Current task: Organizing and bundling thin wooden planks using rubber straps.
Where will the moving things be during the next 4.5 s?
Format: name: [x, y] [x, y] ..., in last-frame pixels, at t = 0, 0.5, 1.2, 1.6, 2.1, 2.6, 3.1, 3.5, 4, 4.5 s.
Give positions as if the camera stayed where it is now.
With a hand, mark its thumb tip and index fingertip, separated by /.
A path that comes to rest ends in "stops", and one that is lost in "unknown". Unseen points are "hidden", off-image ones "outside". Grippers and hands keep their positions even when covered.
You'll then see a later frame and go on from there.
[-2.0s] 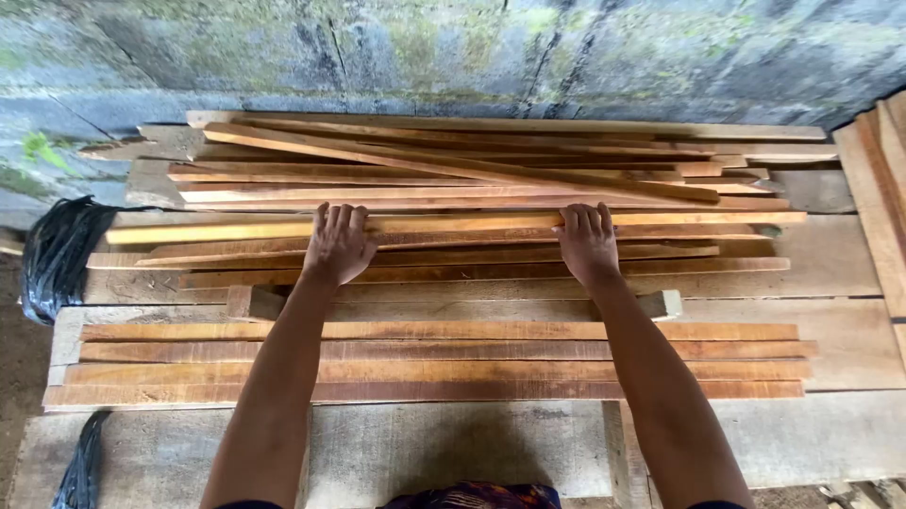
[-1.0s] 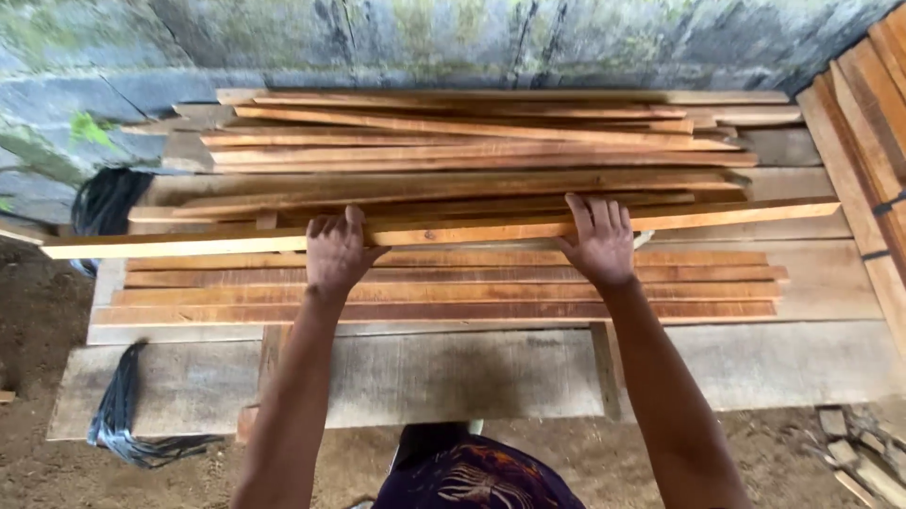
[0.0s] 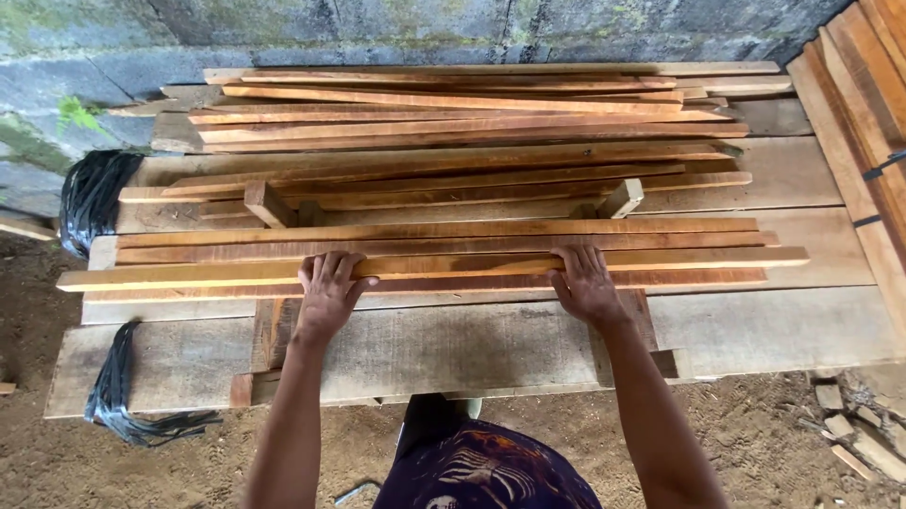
long yellow-orange plank with a dark patch: [439, 266] [435, 283] stops
left hand: [379, 280]/[364, 256] [371, 295]/[362, 273] [370, 291]/[361, 284] [370, 296]/[379, 273] [397, 293]/[401, 249] [406, 306]/[407, 241] [419, 306]/[405, 234] [419, 308]/[407, 240] [459, 313]/[454, 251] [527, 296]/[529, 232]
right hand: [554, 272]/[554, 249] [537, 285]/[541, 273] [534, 285]/[536, 277] [542, 287]/[542, 275] [533, 299]/[528, 231] [529, 296]/[520, 236] [529, 299]/[528, 228] [530, 302]/[530, 233] [530, 301]/[530, 233] [560, 300]/[542, 233]

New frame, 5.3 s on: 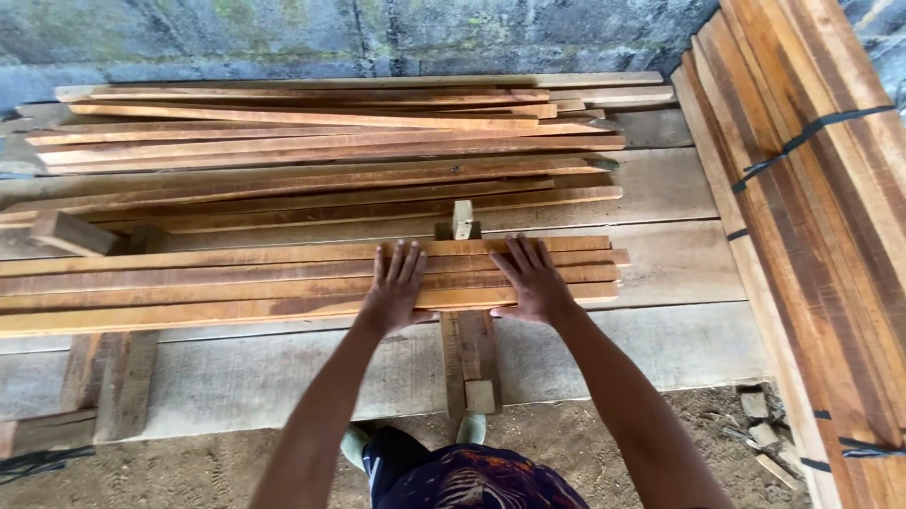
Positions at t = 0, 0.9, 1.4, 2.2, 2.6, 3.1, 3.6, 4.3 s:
left hand: [430, 316]/[424, 253] [484, 317]/[476, 260] [490, 315]/[483, 257] [484, 312]/[478, 256] [400, 324]/[385, 254] [397, 322]/[389, 254] [364, 325]/[377, 262] [267, 336]/[245, 270]
right hand: [497, 315]/[491, 254] [498, 318]/[491, 257] [535, 273]/[544, 242] [492, 317]/[502, 246] [495, 315]/[501, 245] [481, 318]/[501, 244] [411, 318]/[399, 248] [420, 327]/[407, 251]

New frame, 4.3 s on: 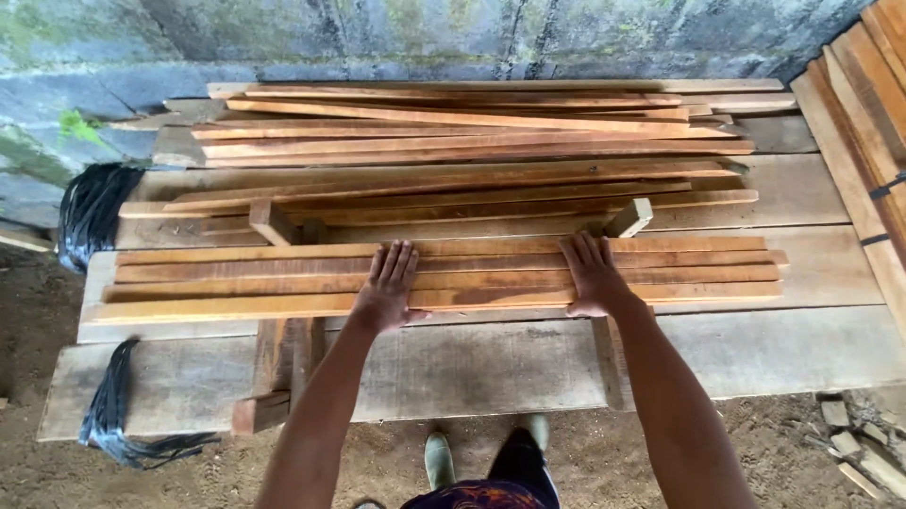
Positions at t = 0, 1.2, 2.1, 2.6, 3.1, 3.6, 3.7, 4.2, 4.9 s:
left hand: [422, 318]/[416, 252] [393, 316]/[401, 247] [274, 323]/[248, 257] [275, 321]/[257, 254] [213, 296]/[219, 276] [228, 321]/[224, 277] [222, 330]/[218, 283] [156, 315]/[115, 293] [160, 318]/[128, 297]
right hand: [570, 317]/[561, 242] [436, 314]/[436, 241] [368, 322]/[365, 253] [370, 317]/[362, 249] [370, 325]/[367, 255] [363, 320]/[356, 256] [362, 319]/[357, 258] [351, 314]/[356, 290] [358, 318]/[364, 295]

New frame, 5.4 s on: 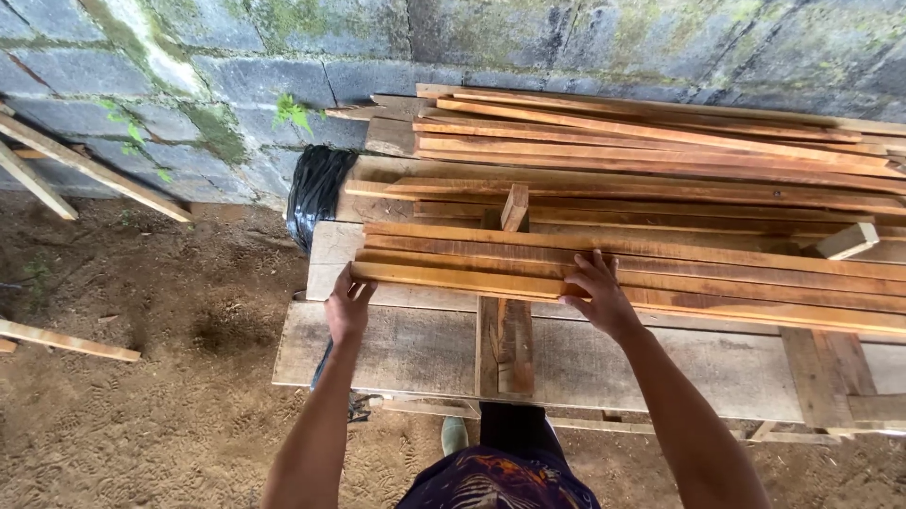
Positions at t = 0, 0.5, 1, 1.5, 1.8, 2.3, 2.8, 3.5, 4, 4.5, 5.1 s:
left hand: [379, 281]/[351, 260] [351, 258]/[354, 249] [355, 245]/[354, 238] [350, 240]/[351, 238] [363, 253]/[359, 265] [365, 252]/[365, 262] [350, 250]/[363, 263] [350, 258]/[360, 254] [348, 257]/[359, 251] [362, 243]/[367, 241] [362, 247]/[369, 240]
right hand: [561, 302]/[563, 282] [561, 275]/[563, 265] [532, 273]/[529, 248] [527, 269]/[529, 249] [538, 274]/[541, 252] [536, 270]/[538, 250] [533, 274]/[534, 254] [525, 277]/[525, 255] [536, 279]/[536, 259] [527, 260]/[532, 237] [530, 258]/[529, 242]

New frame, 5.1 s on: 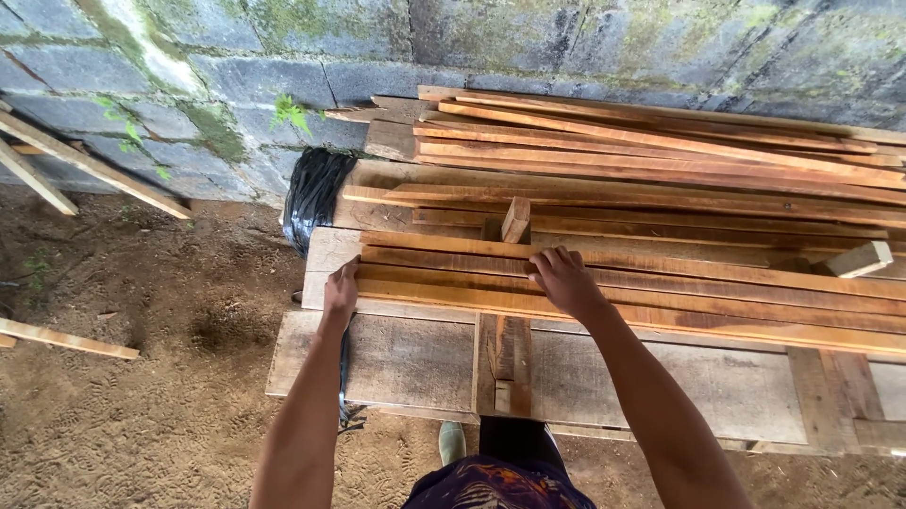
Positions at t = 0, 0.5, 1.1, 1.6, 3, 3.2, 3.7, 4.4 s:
left hand: [360, 266]/[368, 258] [358, 268]/[365, 267] [352, 256]/[356, 255] [356, 238]/[367, 238] [369, 239]/[371, 251] [368, 245]/[369, 239] [369, 249]/[371, 240] [429, 266]/[425, 235]
right hand: [533, 277]/[533, 260] [530, 278]/[528, 262] [537, 258]/[534, 248] [549, 256]/[554, 244] [564, 258]/[570, 245] [563, 260]/[568, 247] [557, 260]/[562, 249] [550, 268]/[558, 243]

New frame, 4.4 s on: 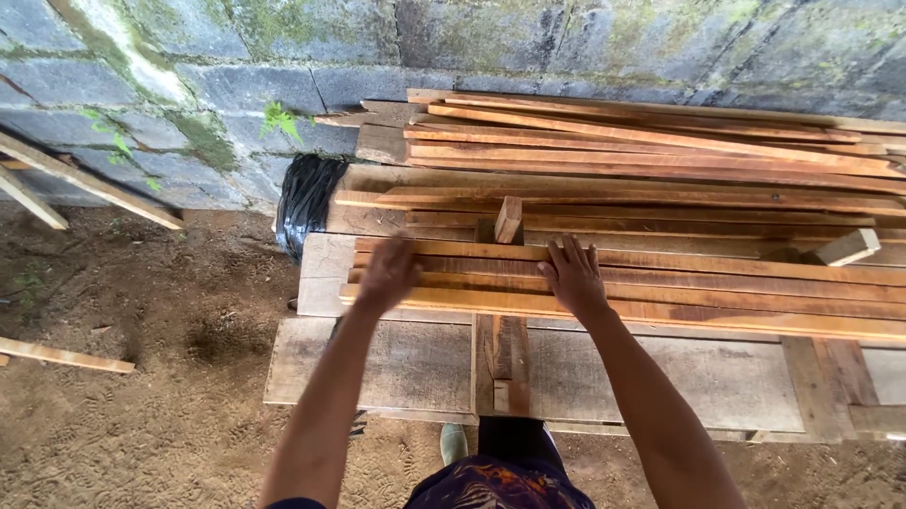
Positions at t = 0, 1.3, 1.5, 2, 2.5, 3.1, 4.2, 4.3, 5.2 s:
long yellow-orange plank with a dark patch: [668, 311] [668, 311] [668, 311] [668, 311] [668, 311] [668, 311] [659, 316] [660, 323] [660, 376]
left hand: [420, 266]/[416, 235] [447, 314]/[456, 255] [457, 314]/[462, 256] [517, 328]/[530, 266] [495, 315]/[506, 255] [569, 320]/[583, 261] [563, 295]/[586, 271] [559, 305]/[583, 278] [551, 359]/[564, 355]
right hand: [540, 266]/[548, 242] [520, 318]/[529, 260] [521, 320]/[531, 260] [544, 327]/[540, 267] [682, 328]/[696, 269] [701, 318]/[723, 265] [750, 316]/[754, 279] [752, 327]/[758, 287] [752, 367]/[758, 368]

